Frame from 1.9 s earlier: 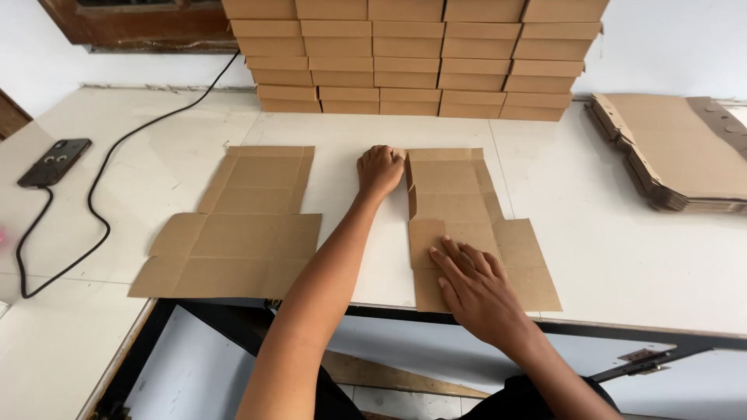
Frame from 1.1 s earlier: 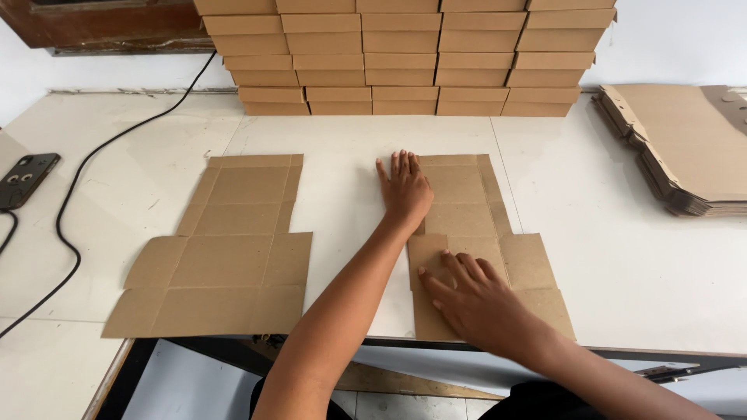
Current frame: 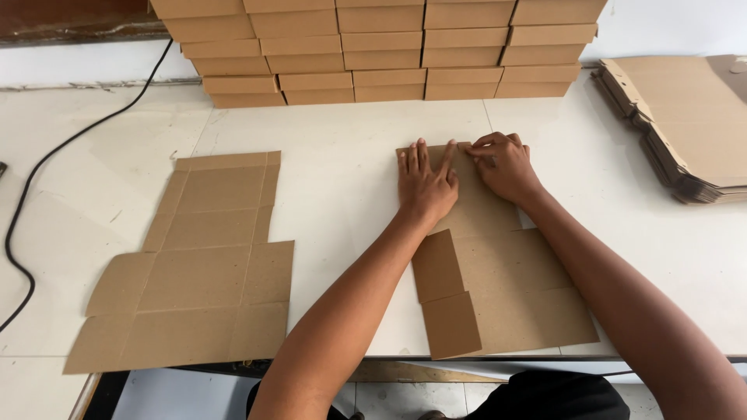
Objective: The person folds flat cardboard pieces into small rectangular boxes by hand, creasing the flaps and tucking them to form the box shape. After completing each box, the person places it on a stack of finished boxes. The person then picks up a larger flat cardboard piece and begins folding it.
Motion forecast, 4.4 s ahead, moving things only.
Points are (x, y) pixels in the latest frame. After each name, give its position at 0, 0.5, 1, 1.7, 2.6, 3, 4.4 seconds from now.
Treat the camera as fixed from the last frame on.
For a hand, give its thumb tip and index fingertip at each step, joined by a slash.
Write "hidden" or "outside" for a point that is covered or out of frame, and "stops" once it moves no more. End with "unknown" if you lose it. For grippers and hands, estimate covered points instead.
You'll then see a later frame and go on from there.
left hand: (452, 171)/(449, 142) (464, 171)/(460, 151) (462, 170)/(460, 154) (464, 172)/(463, 156) (470, 174)/(469, 149) (473, 173)/(468, 149) (498, 188)/(474, 158)
right hand: (480, 160)/(468, 153) (473, 158)/(470, 155) (484, 173)/(482, 133) (488, 145)/(477, 151) (477, 176)/(470, 167) (498, 224)/(486, 205) (533, 285)/(501, 255)

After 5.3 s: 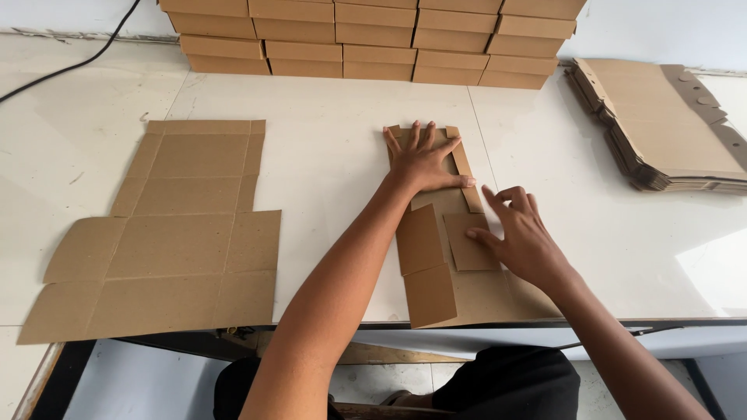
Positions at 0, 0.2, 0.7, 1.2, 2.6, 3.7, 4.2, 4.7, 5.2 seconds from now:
brown cardboard box blank: (448, 224) (448, 224) (447, 228) (449, 228) (443, 223) (453, 227) (434, 201) (431, 200) (430, 175)
left hand: (478, 182)/(460, 139) (480, 178)/(460, 139) (476, 183)/(458, 138) (475, 184)/(459, 138) (477, 185)/(461, 136) (453, 294)/(418, 248) (435, 232)/(419, 214) (415, 227)/(390, 209) (384, 199)/(365, 139)
right hand: (472, 234)/(484, 191) (474, 233)/(481, 205) (506, 319)/(494, 281) (548, 326)/(569, 233) (496, 400)/(493, 349) (509, 241)/(517, 231) (474, 200)/(469, 192) (484, 206)/(464, 168) (476, 212)/(460, 151)

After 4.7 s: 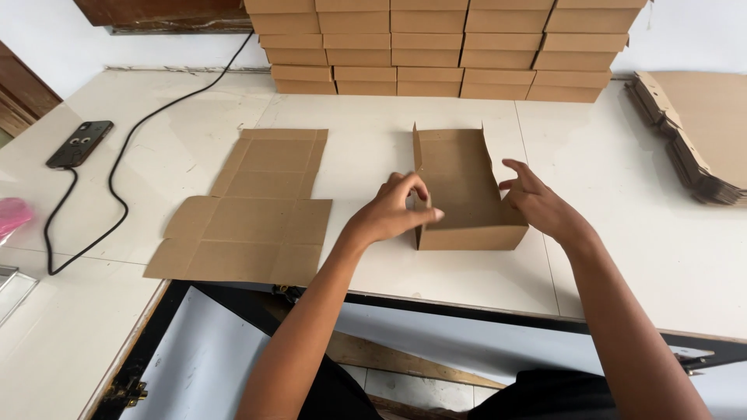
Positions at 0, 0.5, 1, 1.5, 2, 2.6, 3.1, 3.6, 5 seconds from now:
brown cardboard box blank: (461, 196) (462, 174) (478, 162) (473, 165) (471, 168) (465, 191) (476, 180) (474, 179) (461, 206)
left hand: (441, 216)/(423, 202) (418, 193)/(406, 142) (445, 118)/(438, 80) (430, 129)/(444, 94) (425, 126)/(441, 104) (421, 126)/(435, 109) (422, 127)/(438, 105) (416, 129)/(423, 103) (400, 215)/(421, 195)
right hand: (513, 204)/(498, 171) (504, 208)/(494, 155) (513, 172)/(509, 131) (535, 158)/(549, 103) (529, 153)/(537, 123) (513, 250)/(538, 170) (512, 174)/(520, 171) (524, 173)/(527, 186) (522, 264)/(516, 172)

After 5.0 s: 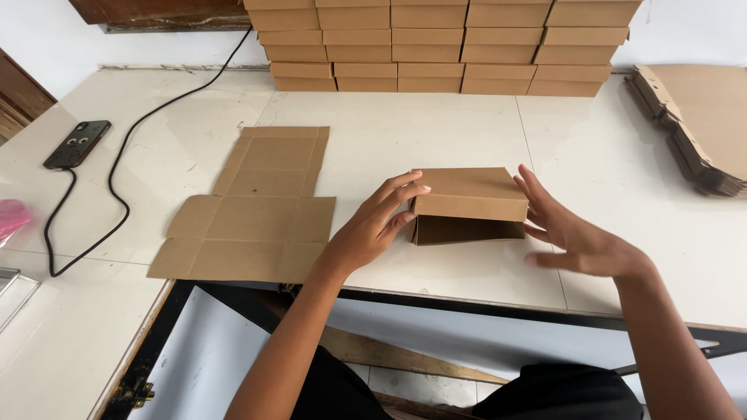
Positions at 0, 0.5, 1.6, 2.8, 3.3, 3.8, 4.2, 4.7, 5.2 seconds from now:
brown cardboard box blank: (468, 203) (463, 205) (462, 203) (458, 199) (454, 191) (493, 23) outside outside outside
left hand: (406, 212)/(428, 193) (414, 239)/(427, 215) (404, 235)/(427, 199) (414, 221)/(407, 190) (411, 213)/(415, 194) (441, 41)/(439, 23) outside outside outside/(384, 1)
right hand: (530, 260)/(523, 168) (510, 225)/(500, 183) (521, 229)/(515, 205) (511, 227)/(513, 195) (504, 217)/(503, 187) (556, 55)/(547, 26) outside outside outside

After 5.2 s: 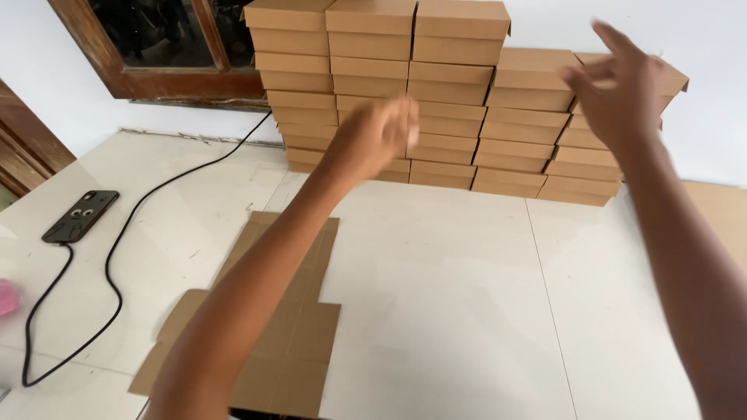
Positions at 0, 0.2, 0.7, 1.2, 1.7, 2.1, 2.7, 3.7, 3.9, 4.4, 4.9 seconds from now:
brown cardboard box blank: (259, 309) (259, 309) (266, 312) (458, 354) (493, 353) (489, 346) (491, 354) (478, 339) stops
left hand: (401, 131)/(409, 139) (329, 352)/(338, 312) (254, 391)/(277, 369) outside/(440, 419) outside/(506, 373) (480, 407)/(465, 352) outside/(489, 366) (439, 364)/(432, 326) (488, 378)/(476, 327) (446, 359)/(440, 316) (437, 356)/(444, 322)
right hand: (561, 69)/(595, 26) (622, 202)/(623, 198) outside outside outside/(475, 392) outside/(550, 374) outside/(492, 382) (515, 369)/(503, 337) (487, 365)/(474, 326) (526, 366)/(531, 325) (537, 382)/(541, 337)

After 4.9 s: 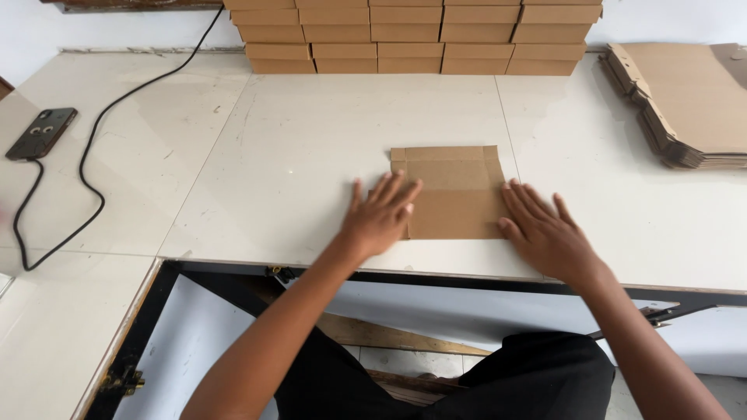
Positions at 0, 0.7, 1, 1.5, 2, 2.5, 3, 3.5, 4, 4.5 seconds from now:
brown cardboard box blank: (451, 195) (451, 192) (452, 195) (450, 193) (452, 213) (458, 237) (448, 214) (473, 196) stops
left hand: (410, 207)/(417, 184) (404, 205)/(409, 180) (405, 206)/(411, 180) (412, 212)/(406, 179) (417, 218)/(403, 193) (420, 274)/(419, 231) (414, 136)/(396, 110) (388, 161)/(369, 136) (405, 209)/(386, 187) (434, 202)/(413, 175)
right hand: (501, 222)/(506, 189) (491, 211)/(507, 180) (419, 214)/(424, 182) (456, 205)/(468, 176) (480, 215)/(470, 189) (465, 316)/(469, 236) (473, 270)/(459, 265) (578, 227)/(533, 219) (515, 196)/(515, 170) (518, 204)/(508, 178)

